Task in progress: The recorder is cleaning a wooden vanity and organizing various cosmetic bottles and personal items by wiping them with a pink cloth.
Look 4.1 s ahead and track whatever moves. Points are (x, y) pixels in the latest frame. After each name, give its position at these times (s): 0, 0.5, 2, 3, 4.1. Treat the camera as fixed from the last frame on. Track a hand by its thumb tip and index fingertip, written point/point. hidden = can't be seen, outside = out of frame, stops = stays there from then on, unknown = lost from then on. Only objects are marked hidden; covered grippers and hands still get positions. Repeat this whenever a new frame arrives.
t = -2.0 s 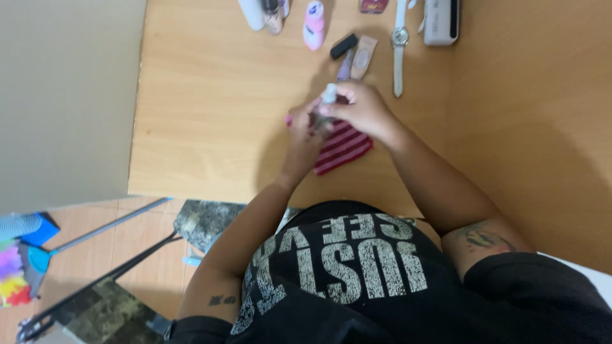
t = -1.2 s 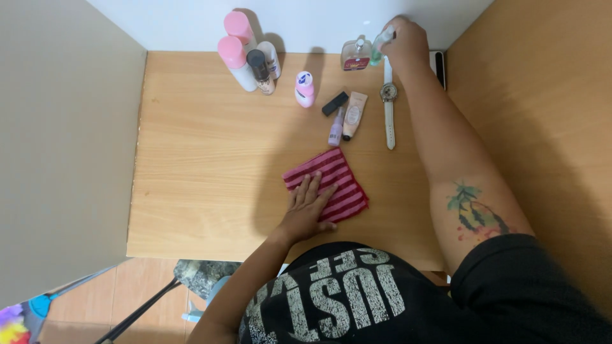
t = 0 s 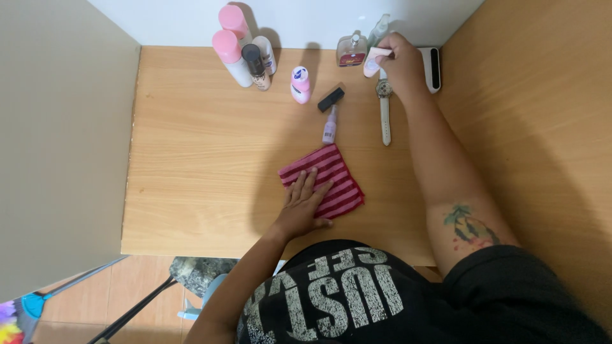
peach cream tube: (375, 62) (375, 61) (371, 68) (361, 67) (363, 54)
right hand: (377, 57)/(381, 47) (373, 56)/(378, 44) (379, 56)/(376, 54) (359, 33)/(357, 30) (368, 52)/(371, 40)

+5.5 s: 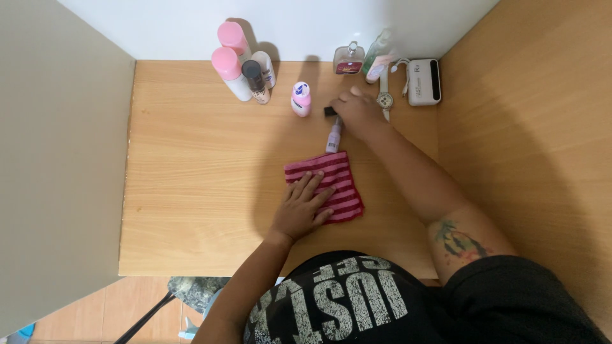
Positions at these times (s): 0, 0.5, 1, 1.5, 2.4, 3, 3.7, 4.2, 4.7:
black lipstick case: (333, 109) (374, 91) stops
small lilac spray bottle: (334, 137) (334, 137) (334, 137) (332, 137) (361, 72) (359, 73) (355, 76) stops
pink roll-on deodorant: (301, 99) (301, 99) (301, 99) (301, 99) (301, 99) (301, 99) (294, 124) (339, 112) (314, 90)
left hand: (332, 210)/(332, 188) (330, 210)/(331, 188) (330, 211)/(331, 188) (329, 211)/(331, 188) (331, 211)/(334, 188) (332, 210)/(335, 186) (343, 201)/(343, 181) (340, 194)/(341, 172) (342, 193)/(345, 170)
right hand: (342, 112)/(338, 110) (386, 101)/(376, 86) (378, 93)/(371, 79) (323, 126)/(337, 108) (360, 74)/(365, 67) (340, 71)/(348, 59) (290, 131)/(291, 108) (340, 125)/(340, 104) (319, 92)/(316, 89)

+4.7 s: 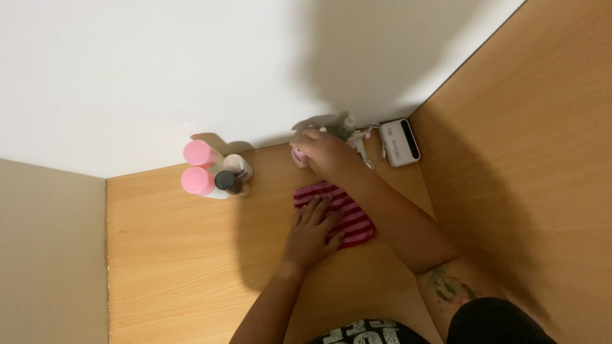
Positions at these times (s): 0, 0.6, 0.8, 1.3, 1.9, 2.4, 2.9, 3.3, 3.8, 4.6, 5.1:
pink roll-on deodorant: (299, 156) (292, 145) (292, 143) (298, 133) stops
white roll-on deodorant: (238, 167) (238, 167) (238, 167) (238, 167) (263, 170) (289, 182) (300, 190) (308, 197) (306, 199) (288, 173) (319, 143)
pink striped cloth: (336, 213) (336, 213) (336, 213) (336, 213) (336, 213) (328, 210) (303, 196) (312, 177) (309, 188) (318, 224) (317, 227)
left hand: (340, 235)/(338, 214) (341, 235)/(340, 214) (341, 235)/(340, 214) (341, 233)/(339, 211) (337, 227)/(320, 197) (310, 186)/(276, 165) (302, 184)/(298, 173) (321, 200)/(301, 181) (323, 201)/(312, 181) (301, 175)/(280, 159) (329, 154)/(302, 130)
right hand: (302, 152)/(298, 150) (297, 146)/(287, 143) (296, 148)/(287, 143) (268, 160)/(251, 148) (264, 177)/(261, 159) (310, 209)/(315, 175) (305, 193)/(309, 159) (317, 153)/(308, 147) (298, 182)/(304, 171) (311, 229)/(313, 211) (307, 230)/(303, 204)

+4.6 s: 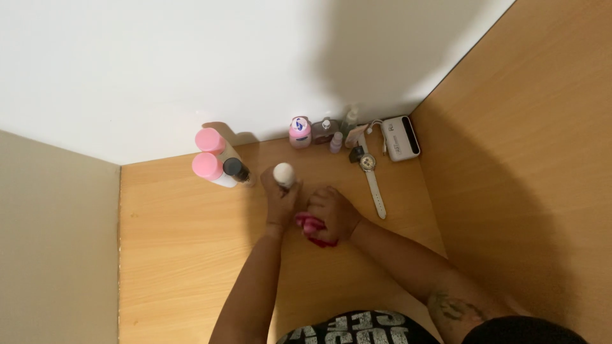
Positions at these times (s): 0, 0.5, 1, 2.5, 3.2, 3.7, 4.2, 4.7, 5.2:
white roll-on deodorant: (284, 177) (313, 148) (319, 141) (312, 147) stops
black-capped foundation bottle: (238, 171) (238, 171) (238, 171) hidden (294, 198) (294, 199) (297, 198) (286, 182) (300, 149)
pink striped cloth: (314, 228) (313, 231) (315, 233) (290, 191) (305, 198) (311, 189) (310, 200) (306, 216) (303, 230)
left hand: (298, 181)/(278, 165) (324, 160)/(299, 137) (331, 148)/(306, 134) (290, 192)/(292, 182) (288, 190)/(300, 186) (303, 190)/(293, 171) (311, 197)/(296, 172) (299, 181)/(287, 168) (310, 156)/(285, 143)
right hand: (306, 233)/(308, 215) (302, 234)/(299, 208) (303, 231)/(299, 201) (276, 205)/(280, 185) (296, 204)/(305, 178) (309, 200)/(307, 159) (301, 200)/(301, 167) (308, 220)/(304, 195) (301, 228)/(300, 211)

